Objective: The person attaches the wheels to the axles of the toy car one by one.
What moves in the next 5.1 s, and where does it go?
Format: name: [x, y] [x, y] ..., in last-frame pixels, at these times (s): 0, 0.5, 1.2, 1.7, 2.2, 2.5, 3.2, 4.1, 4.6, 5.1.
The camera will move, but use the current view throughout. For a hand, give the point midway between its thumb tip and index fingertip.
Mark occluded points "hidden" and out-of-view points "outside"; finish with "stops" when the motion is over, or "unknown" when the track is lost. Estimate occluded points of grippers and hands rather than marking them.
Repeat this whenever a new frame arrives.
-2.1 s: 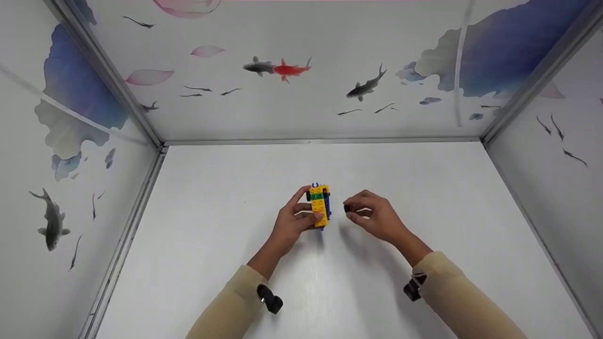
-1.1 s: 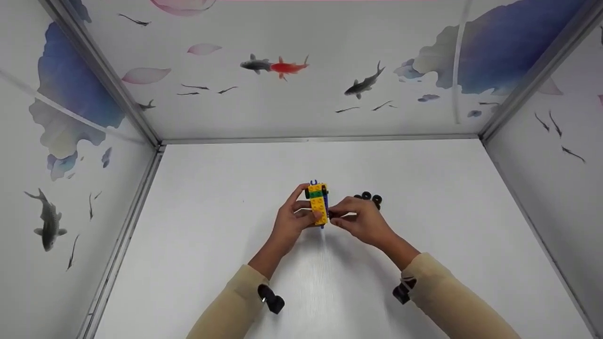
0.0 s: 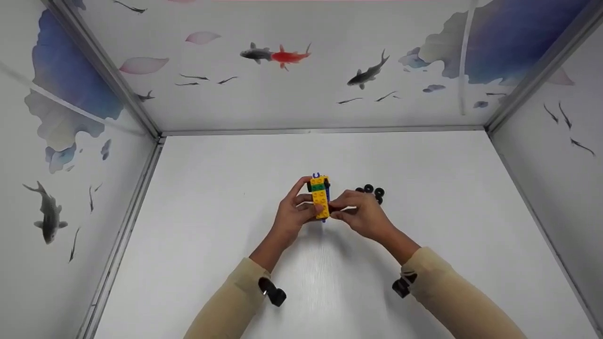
yellow toy car with green stripe: [319, 198] [321, 197] [317, 196] [316, 198] [297, 194] [285, 195] stops
small black wheel: [331, 209] [332, 208] [327, 209] [325, 210] [306, 205] [294, 205] [290, 206] hidden hidden [289, 206]
left hand: [320, 192] [323, 191] [325, 196] [326, 197] [307, 191] [296, 192] [292, 194] [312, 189] [326, 192] [335, 194]
right hand: [333, 212] [333, 212] [329, 213] [328, 212] [339, 206] [348, 207] [355, 206] [368, 206] [376, 206] [378, 205]

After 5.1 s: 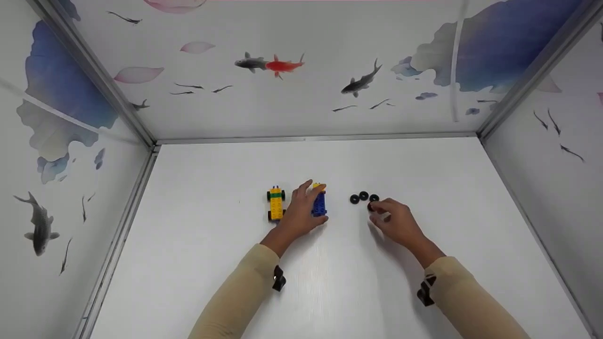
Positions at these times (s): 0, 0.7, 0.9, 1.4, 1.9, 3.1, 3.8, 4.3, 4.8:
left hand: [330, 201] [333, 203] [331, 203] [331, 202] [330, 203] [326, 188] [322, 187] stops

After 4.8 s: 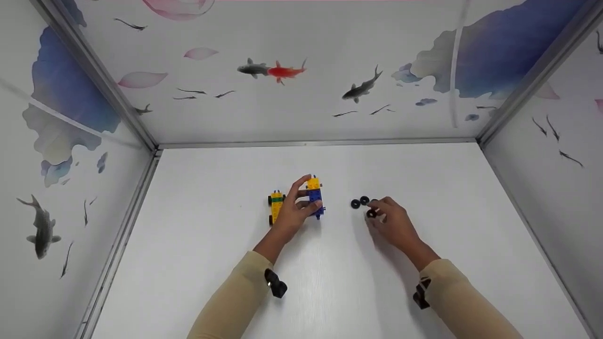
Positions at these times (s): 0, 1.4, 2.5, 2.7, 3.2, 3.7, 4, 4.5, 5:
blue and yellow toy car: [315, 197] [323, 210] [327, 212] [327, 213] [328, 213] [328, 214] [327, 213] [328, 213] [324, 211]
small black wheel: [371, 214] [347, 202] [338, 201] [338, 202] [337, 202] [337, 202] [337, 202] [337, 202] [332, 198]
left hand: [320, 190] [326, 203] [330, 206] [330, 208] [331, 208] [330, 208] [330, 207] stops
right hand: [371, 213] [350, 205] [341, 204] [340, 205] [340, 205] [339, 206] [339, 205] [340, 205] [363, 204]

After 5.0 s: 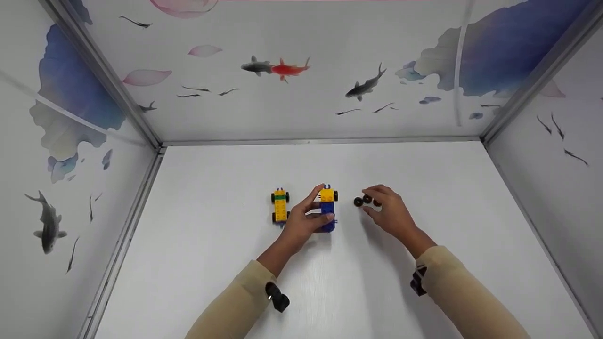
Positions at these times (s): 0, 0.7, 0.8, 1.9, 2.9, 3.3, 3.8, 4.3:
small black wheel: [377, 202] [377, 202] [377, 202] [382, 208] [366, 199] [357, 200] [349, 205] [342, 215]
right hand: [366, 201] [379, 204] [379, 204] [382, 209] [367, 202] [359, 203] [352, 208] [344, 218]

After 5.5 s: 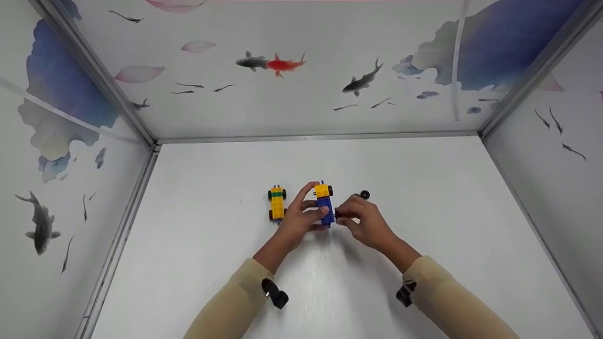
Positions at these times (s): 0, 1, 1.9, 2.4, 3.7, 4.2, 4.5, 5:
small black wheel: [331, 190] [334, 191] [332, 191] [333, 191] hidden hidden [341, 217] [331, 227]
small black wheel: [337, 214] [337, 214] [335, 216] [336, 217] [335, 223] [321, 219] [315, 216] hidden
left hand: [326, 196] [329, 197] [328, 200] [328, 199] [333, 208] [324, 203] [321, 200] [321, 197]
right hand: [340, 218] [339, 219] [338, 213] [339, 192] [336, 189] [340, 193] [339, 201] [337, 208]

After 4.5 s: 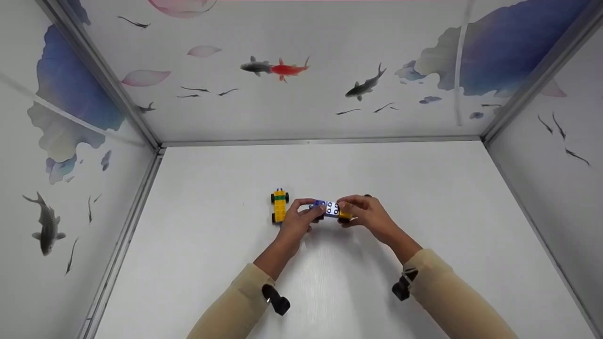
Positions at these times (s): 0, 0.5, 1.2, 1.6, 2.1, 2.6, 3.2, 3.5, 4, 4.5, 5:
small black wheel: [344, 220] [334, 230] [319, 234] [324, 234] [323, 228] stops
small black wheel: [318, 219] hidden hidden [325, 207] hidden hidden hidden hidden hidden hidden hidden
small black wheel: [367, 196] [367, 196] [367, 196] [367, 196] [367, 196] [367, 196] [367, 196] [366, 199] [372, 209] [363, 205] [356, 204]
left hand: [324, 203] [324, 201] [328, 201] [336, 210] [338, 221] stops
right hand: [342, 205] [340, 212] [338, 218] [342, 216] [340, 215] [340, 211] [371, 203] [372, 206] [374, 210] [366, 205] [355, 206]

